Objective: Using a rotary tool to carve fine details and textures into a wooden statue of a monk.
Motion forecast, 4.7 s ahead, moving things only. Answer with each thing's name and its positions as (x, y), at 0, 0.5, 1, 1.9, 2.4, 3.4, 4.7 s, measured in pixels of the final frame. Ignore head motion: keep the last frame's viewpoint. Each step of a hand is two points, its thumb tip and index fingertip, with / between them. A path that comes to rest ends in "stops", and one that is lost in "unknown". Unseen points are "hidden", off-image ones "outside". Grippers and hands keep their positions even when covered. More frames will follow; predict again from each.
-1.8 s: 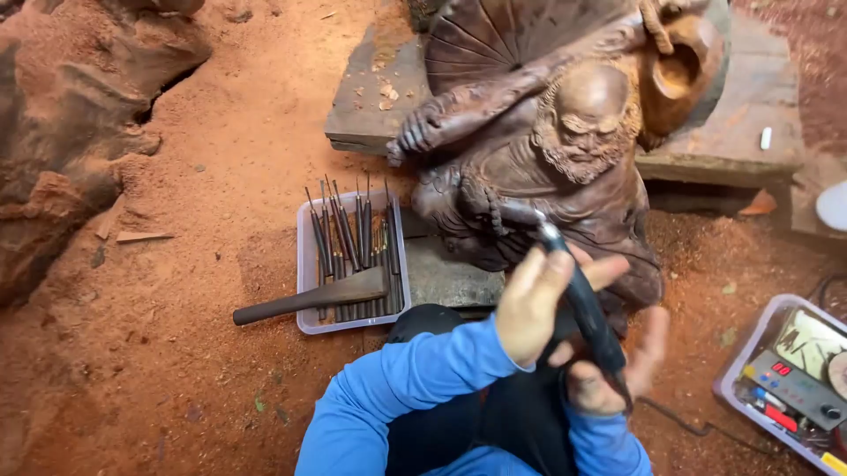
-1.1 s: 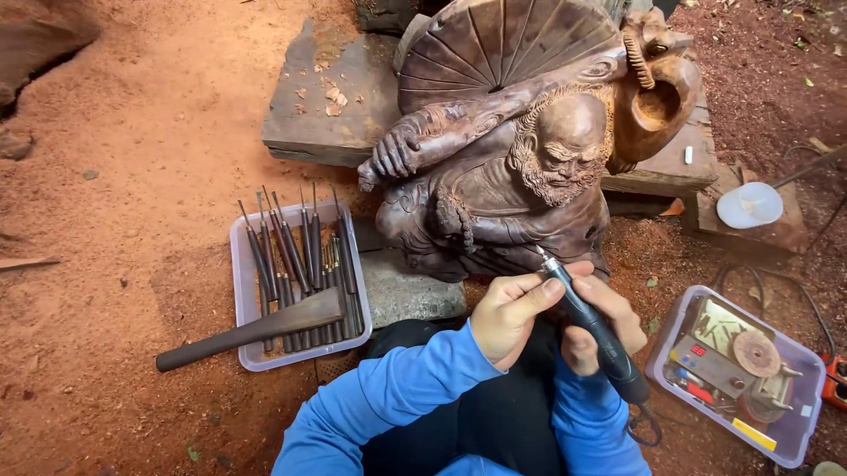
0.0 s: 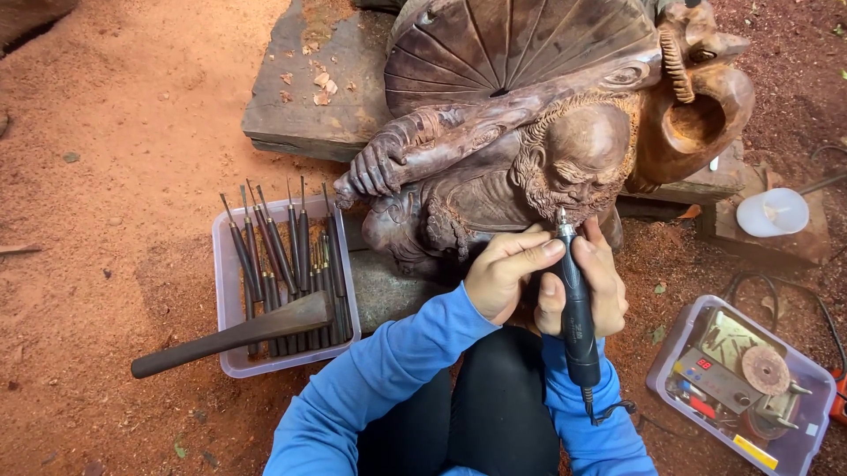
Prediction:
black rotary carving tool: (576, 307) (578, 301) (586, 300) (586, 297) (619, 334) (662, 287) (652, 272)
left hand: (559, 249)/(571, 253) (565, 246)/(573, 256) (570, 246)/(579, 262) (570, 248)/(580, 258) (603, 268)/(608, 287) (608, 222)/(623, 233) (596, 212)/(619, 218)
right hand: (543, 280)/(577, 245) (546, 275)/(582, 241) (555, 275)/(590, 240) (558, 276)/(593, 241) (581, 342)/(612, 276) (616, 250)/(632, 217) (607, 231)/(626, 203)

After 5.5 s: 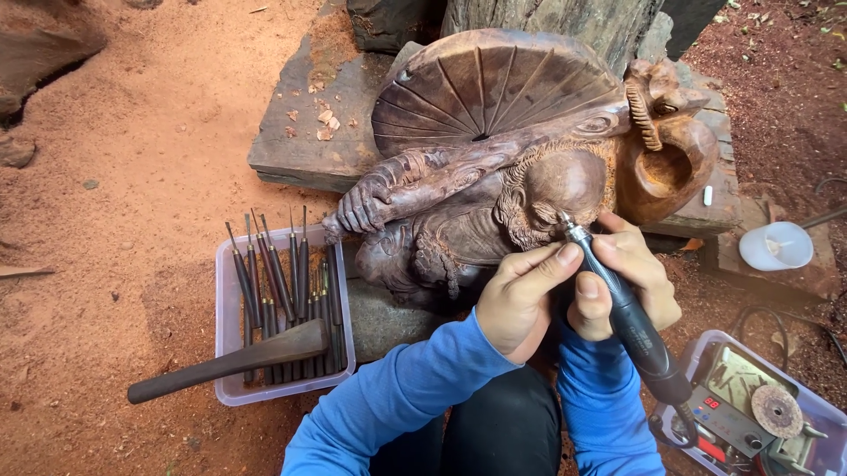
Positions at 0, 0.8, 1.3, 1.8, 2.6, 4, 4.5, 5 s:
black rotary carving tool: (627, 315) (634, 310) (653, 335) (643, 310) (656, 301) (674, 302) stops
left hand: (574, 251)/(593, 252) (580, 249)/(598, 250) (605, 284)/(624, 270) (583, 253)/(599, 246) (594, 249)/(609, 244) (607, 253)/(626, 251) (611, 250)/(631, 246) (613, 252)/(629, 244)
right hand: (588, 278)/(603, 248) (591, 276)/(604, 244) (627, 306)/(634, 276) (594, 272)/(601, 243) (607, 269)/(609, 239) (625, 272)/(634, 242) stops

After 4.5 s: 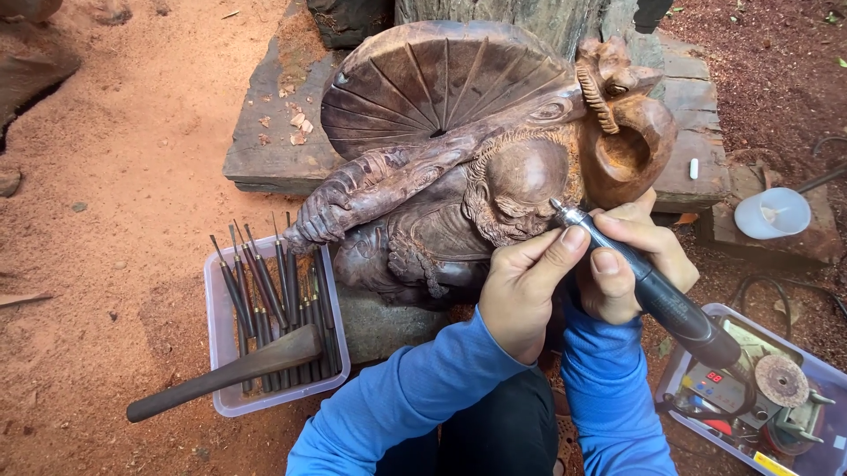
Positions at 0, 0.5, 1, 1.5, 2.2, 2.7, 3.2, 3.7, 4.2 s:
black rotary carving tool: (648, 286) (647, 288) (567, 314) (555, 308) (560, 309) (565, 309) (567, 313) stops
left hand: (578, 239)/(600, 233) (582, 241)/(600, 231) (528, 251)/(551, 260) (518, 237)/(540, 249) (524, 236)/(544, 249) (525, 246)/(546, 254) (523, 248)/(548, 256) stops
right hand: (599, 254)/(607, 225) (601, 256)/(610, 226) (523, 282)/(548, 247) (510, 273)/(537, 238) (517, 270)/(540, 236) (521, 271)/(545, 237) (520, 273)/(543, 240) (522, 273)/(545, 238) (529, 274)/(551, 239)

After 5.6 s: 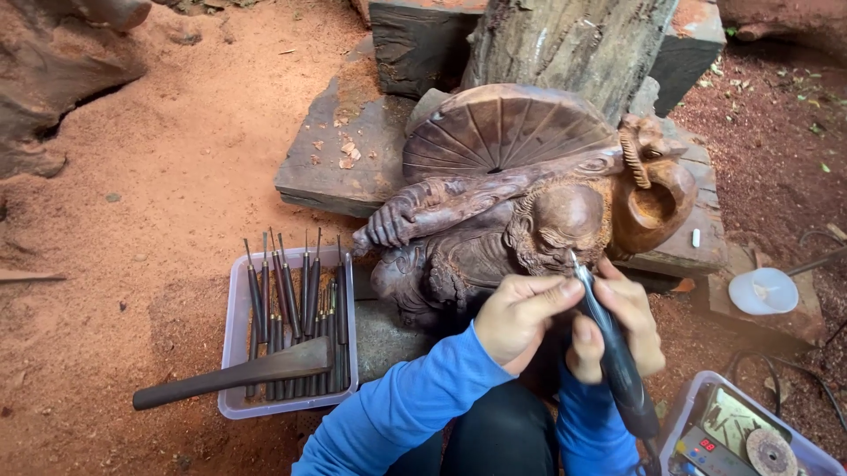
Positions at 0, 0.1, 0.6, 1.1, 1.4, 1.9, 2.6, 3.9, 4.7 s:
black rotary carving tool: (613, 349) (602, 351) (608, 268) (589, 261) (589, 261) (588, 257) (591, 254) (542, 330) (495, 287)
left hand: (576, 285)/(589, 283) (566, 294)/(590, 290) (532, 246)/(556, 244) (519, 239)/(543, 244) (516, 239)/(542, 243) (516, 233)/(542, 238) (519, 229)/(544, 233) (522, 268)/(535, 266) (498, 249)/(512, 254)
right hand: (578, 325)/(598, 285) (584, 372)/(616, 306) (582, 276)/(568, 235) (563, 266)/(553, 229) (559, 265)/(550, 230) (561, 261)/(555, 225) (568, 257)/(562, 220) (510, 321)/(532, 293) (475, 305)/(516, 247)

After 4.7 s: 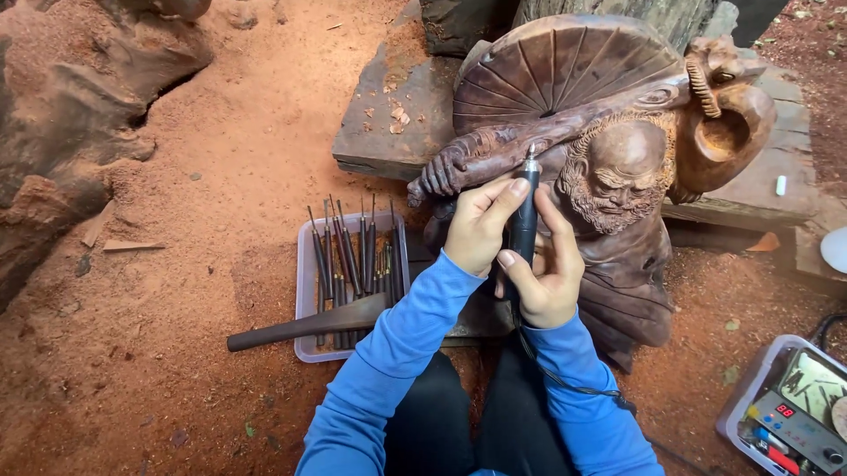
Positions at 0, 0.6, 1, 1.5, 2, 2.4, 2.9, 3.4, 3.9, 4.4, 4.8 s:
black rotary carving tool: (524, 227) (530, 229) (526, 229) (522, 229) (524, 227) (523, 223) (530, 222) (534, 217) (621, 283) (689, 136) (655, 128)
left hand: (526, 188)/(541, 194) (536, 187)/(545, 188) (532, 189)/(541, 190) (525, 192)/(536, 198) (528, 193)/(537, 194) (527, 189)/(535, 182) (531, 189)/(541, 181) (533, 188)/(545, 184) (585, 233)/(611, 229) (623, 162)/(645, 146) (598, 147)/(626, 147)
right hand: (503, 247)/(545, 186) (513, 251)/(553, 197) (509, 252)/(551, 198) (506, 256)/(545, 201) (504, 251)/(546, 195) (504, 244)/(551, 198) (500, 237)/(544, 196) (504, 236)/(546, 196) (671, 322)/(632, 275) (719, 144)/(677, 100) (665, 128)/(633, 107)

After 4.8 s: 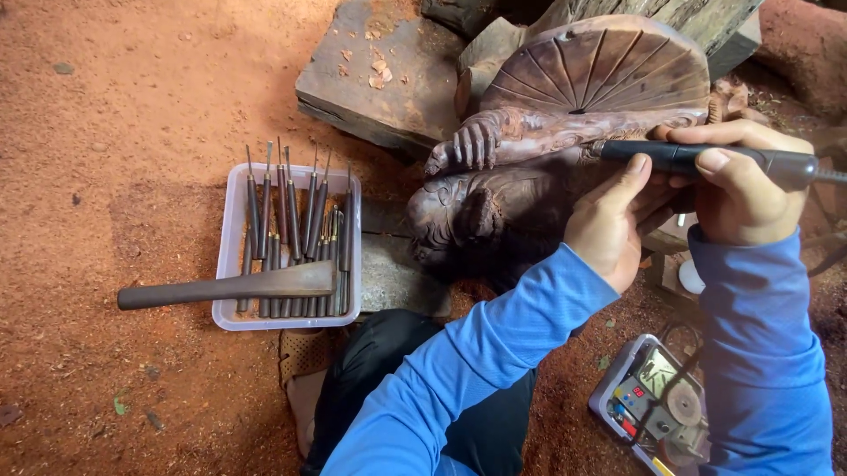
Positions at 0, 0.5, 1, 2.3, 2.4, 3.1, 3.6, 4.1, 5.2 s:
black rotary carving tool: (701, 159) (696, 158) (694, 155) (688, 151) (690, 151) (694, 152) (640, 285) (550, 263) (548, 220)
left hand: (638, 161)/(662, 168) (634, 157)/(658, 166) (635, 154)/(655, 172) (635, 156)/(655, 156) (638, 155)/(659, 156) (642, 155)/(663, 157) (625, 250)/(654, 247) (560, 226)/(567, 241) (567, 191)/(570, 189)
right hand: (715, 162)/(687, 132) (706, 163)/(681, 131) (709, 160)/(685, 127) (713, 158)/(684, 132) (716, 158)/(688, 131) (718, 157)/(692, 133) (614, 313)/(650, 274) (540, 286)/(569, 233) (535, 244)/(575, 204)

